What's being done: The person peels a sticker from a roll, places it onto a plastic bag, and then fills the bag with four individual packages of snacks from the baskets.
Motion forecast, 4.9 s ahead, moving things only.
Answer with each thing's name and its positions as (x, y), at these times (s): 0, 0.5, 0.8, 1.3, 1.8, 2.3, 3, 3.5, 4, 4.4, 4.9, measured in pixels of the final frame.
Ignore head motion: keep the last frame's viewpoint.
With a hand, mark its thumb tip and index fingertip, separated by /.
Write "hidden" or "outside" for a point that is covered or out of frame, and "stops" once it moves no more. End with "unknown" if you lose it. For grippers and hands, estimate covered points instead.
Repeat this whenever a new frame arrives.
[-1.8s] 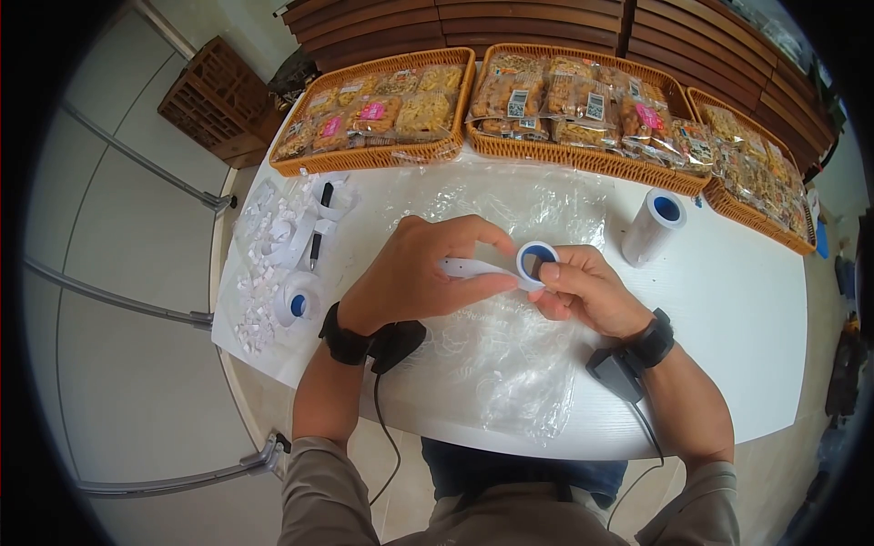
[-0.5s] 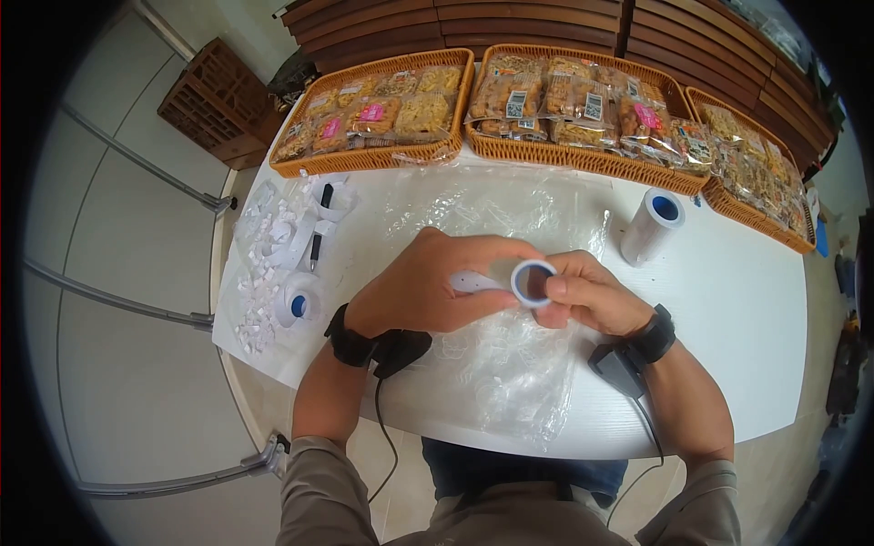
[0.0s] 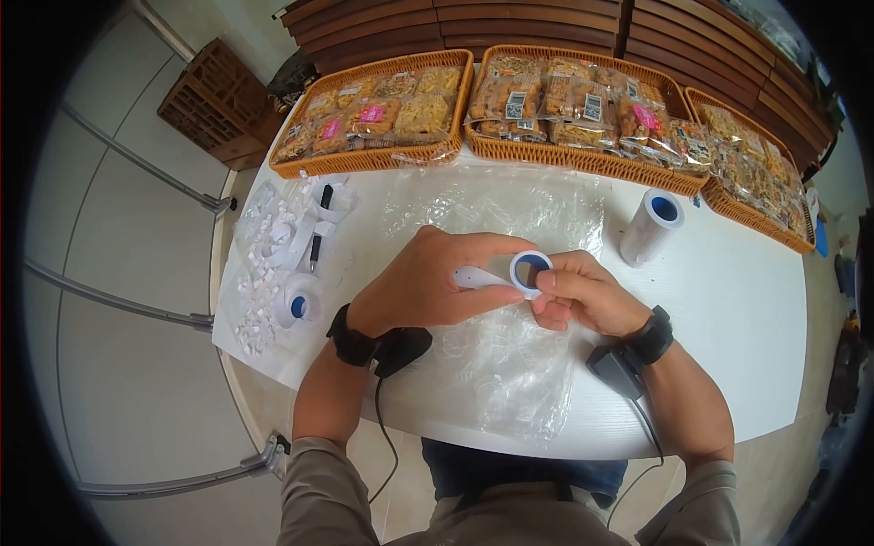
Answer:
left hand: (515, 299)/(524, 256) (509, 310)/(519, 256) (510, 307)/(518, 254) (508, 302)/(520, 256) (514, 317)/(533, 260) (510, 318)/(519, 265) (509, 308)/(509, 260) (508, 303)/(504, 261) (502, 320)/(529, 262) (508, 324)/(518, 275) (508, 320)/(517, 269)
right hand: (541, 273)/(538, 308) (535, 276)/(541, 309) (533, 275)/(537, 307) (538, 276)/(535, 303) (536, 278)/(539, 311) (538, 276)/(547, 316) (528, 277)/(535, 313) (530, 275)/(536, 309) (539, 281)/(540, 316) (532, 289)/(521, 315) (531, 289)/(524, 319)

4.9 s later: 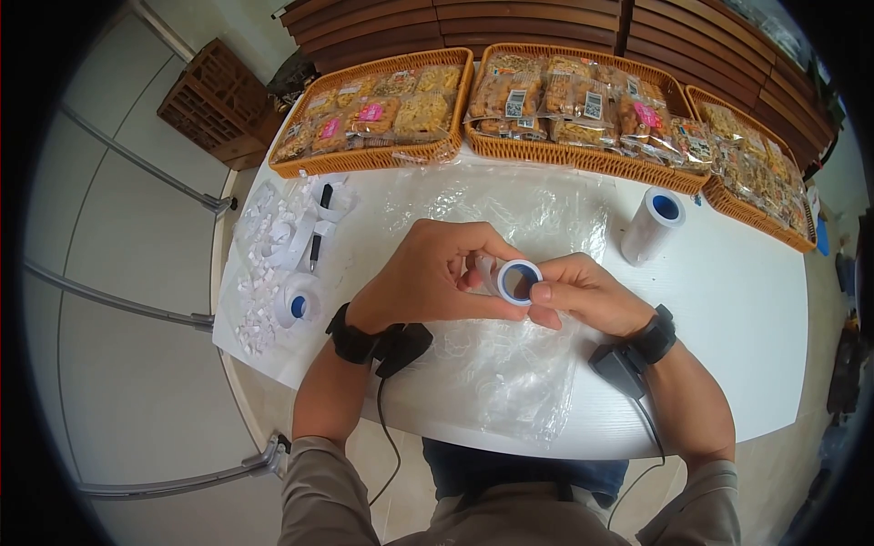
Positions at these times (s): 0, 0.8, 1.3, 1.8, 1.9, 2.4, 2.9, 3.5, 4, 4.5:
left hand: (509, 320)/(518, 268) (503, 324)/(521, 277) (507, 313)/(520, 266) (511, 302)/(517, 259) (511, 298)/(513, 256) (516, 293)/(497, 257) (520, 301)/(504, 259) (505, 302)/(503, 255) (305, 252)/(293, 240) (289, 236)/(280, 233)
right hand: (531, 289)/(525, 318) (530, 296)/(524, 325) (531, 292)/(529, 321) (534, 284)/(527, 315) (533, 280)/(527, 313) (530, 276)/(518, 295) stops

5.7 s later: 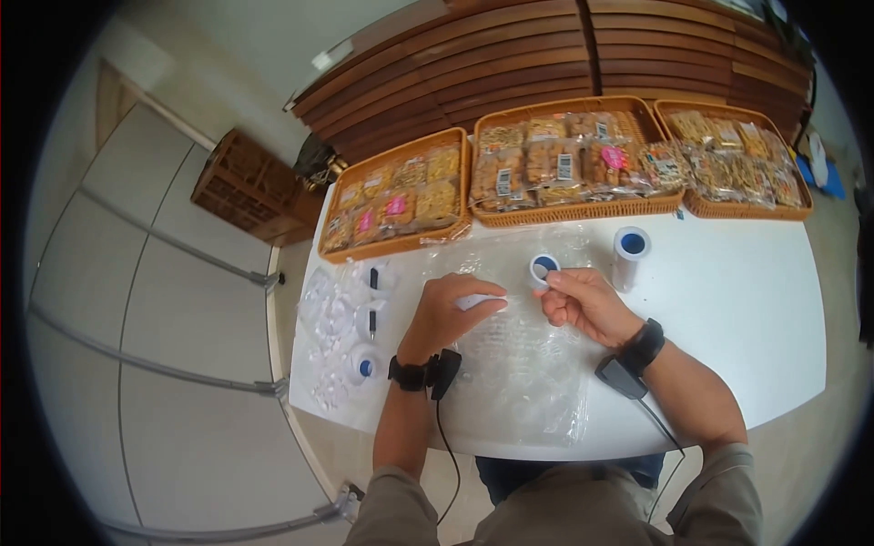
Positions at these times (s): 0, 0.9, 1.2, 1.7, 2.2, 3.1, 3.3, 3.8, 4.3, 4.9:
small white label roll with blue core: (544, 269) (539, 272) (536, 275) (530, 283) (527, 289) (527, 290) (527, 291) (527, 292) (525, 294) (521, 307)
loose white label strip: (477, 300) (491, 314) (487, 315) (485, 315) (484, 314) (471, 264) (468, 261) (459, 259) (450, 259) (490, 319)
left hand: (497, 303)/(498, 292) (500, 311)/(511, 305) (510, 313)/(511, 304) (508, 314)/(504, 307) (512, 313)/(507, 307) (515, 312)/(512, 308) (514, 313)/(513, 311) (511, 309)/(507, 311) (510, 313)/(504, 310) (517, 321)/(519, 283)
right hand: (554, 273)/(538, 293) (547, 275)/(532, 295) (543, 280)/(530, 298) (537, 288)/(526, 305) (535, 293)/(525, 309) (533, 296)/(523, 312) (532, 298)/(524, 316) (530, 301)/(527, 319) (530, 302)/(527, 321) (528, 315)/(528, 331)

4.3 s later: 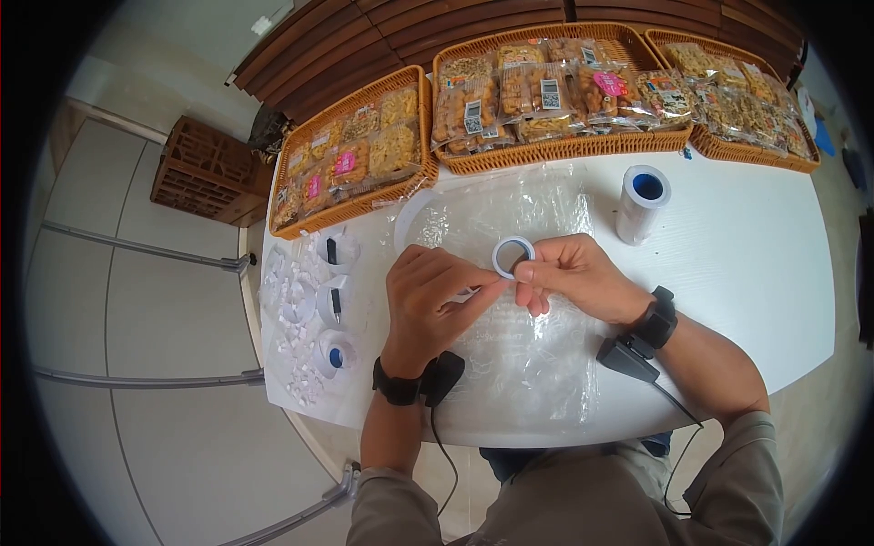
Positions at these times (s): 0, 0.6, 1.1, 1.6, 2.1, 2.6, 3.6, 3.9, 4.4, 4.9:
small white label roll with blue core: (513, 258) (510, 275) (503, 273) (496, 273) (496, 298) (498, 300) (496, 259) (494, 257) (510, 274) (504, 272)
loose white label strip: (410, 221) (470, 296) (466, 297) (458, 298) (460, 305) (451, 296) (456, 287) (464, 291) (479, 291) (461, 296)
left hand: (496, 283)/(488, 282) (505, 294)/(505, 246) (499, 290)/(497, 251) (496, 295)/(489, 257) (490, 325)/(489, 287) (484, 321)/(486, 277) (498, 283)/(483, 244) (497, 276)/(486, 243) (512, 294)/(502, 265) (503, 294)/(485, 265)
right hand: (521, 269)/(518, 292) (519, 286)/(520, 305) (516, 287)/(508, 291) (517, 293)/(502, 276) (516, 310)/(508, 312) (518, 305)/(505, 309) (526, 263)/(514, 253) (518, 268)/(506, 248) (522, 268)/(511, 258) (529, 259)/(509, 253)

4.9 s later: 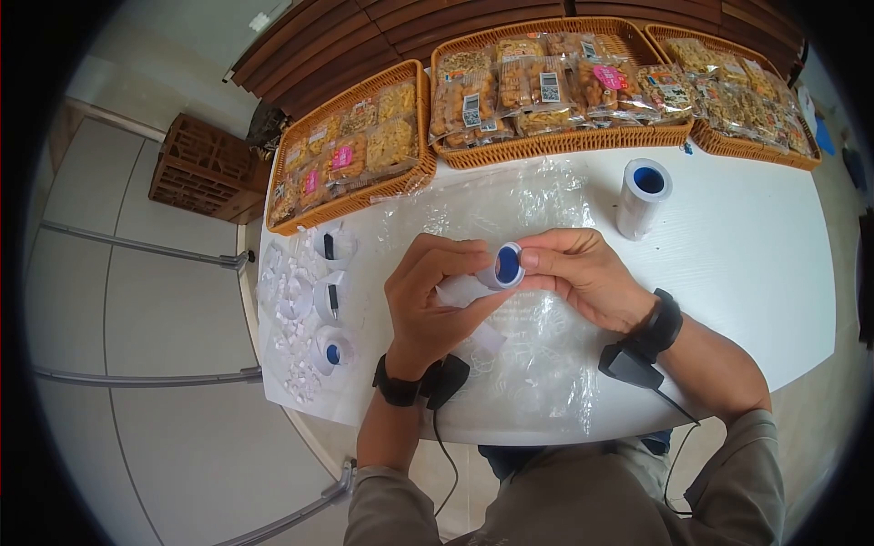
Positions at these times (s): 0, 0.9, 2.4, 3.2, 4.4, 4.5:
small white label roll with blue core: (504, 266) (506, 270) (522, 336) (512, 271) (521, 275) (521, 276)
loose white label strip: (460, 291) (454, 288) (471, 329) (471, 293) (455, 312) (455, 313)
left hand: (502, 289)/(484, 258) (500, 296)/(484, 268) (509, 362)/(518, 318) (505, 295)/(499, 250) (482, 288)/(501, 263) (482, 287)/(501, 264)
right hand: (529, 253)/(509, 246) (530, 261)/(513, 248) (529, 319)/(523, 301) (526, 262)/(506, 247) (528, 258)/(512, 257) (529, 260)/(511, 258)

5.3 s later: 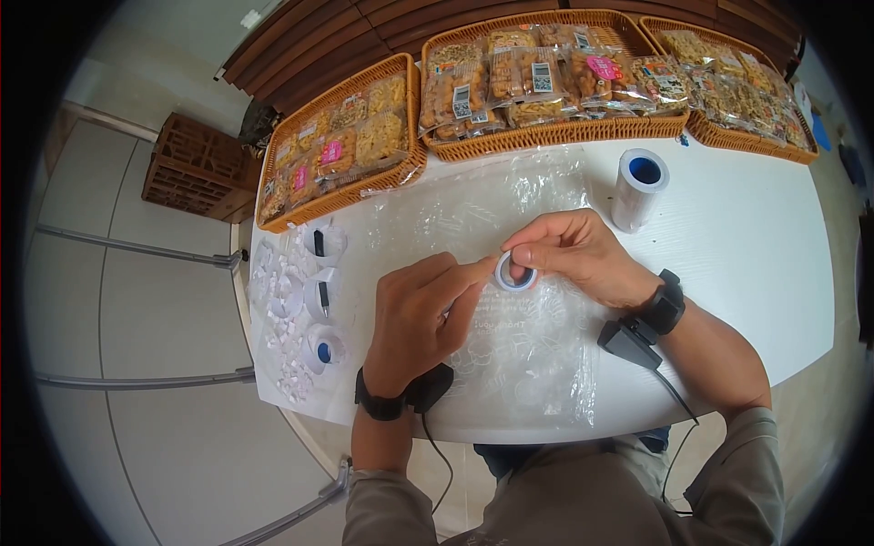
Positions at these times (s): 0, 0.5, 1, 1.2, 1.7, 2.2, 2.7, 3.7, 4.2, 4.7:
small white label roll with blue core: (515, 270) (517, 292) (521, 331) (525, 334) (527, 339) (527, 351) (527, 320) (502, 267) (506, 297) (505, 318)
loose white label strip: (447, 313) (436, 312) (449, 320) (453, 319) (464, 312) (475, 335) (474, 319) (445, 289) (443, 303) (435, 312)
left hand: (472, 280)/(493, 260) (482, 303)/(489, 287) (492, 337)/(493, 322) (497, 340)/(495, 327) (505, 345)/(505, 299) (500, 371)/(524, 325) (508, 336)/(521, 294) (496, 295)/(480, 266) (488, 322)/(476, 312) (485, 341)/(475, 327)
right hand: (521, 254)/(503, 251) (520, 278)/(503, 274) (520, 321)/(504, 314) (523, 327)/(504, 317) (521, 337)/(509, 325) (518, 347)/(522, 315) (512, 304)/(512, 287) (510, 278)/(513, 302) (515, 307)/(524, 328) (519, 330)/(528, 345)

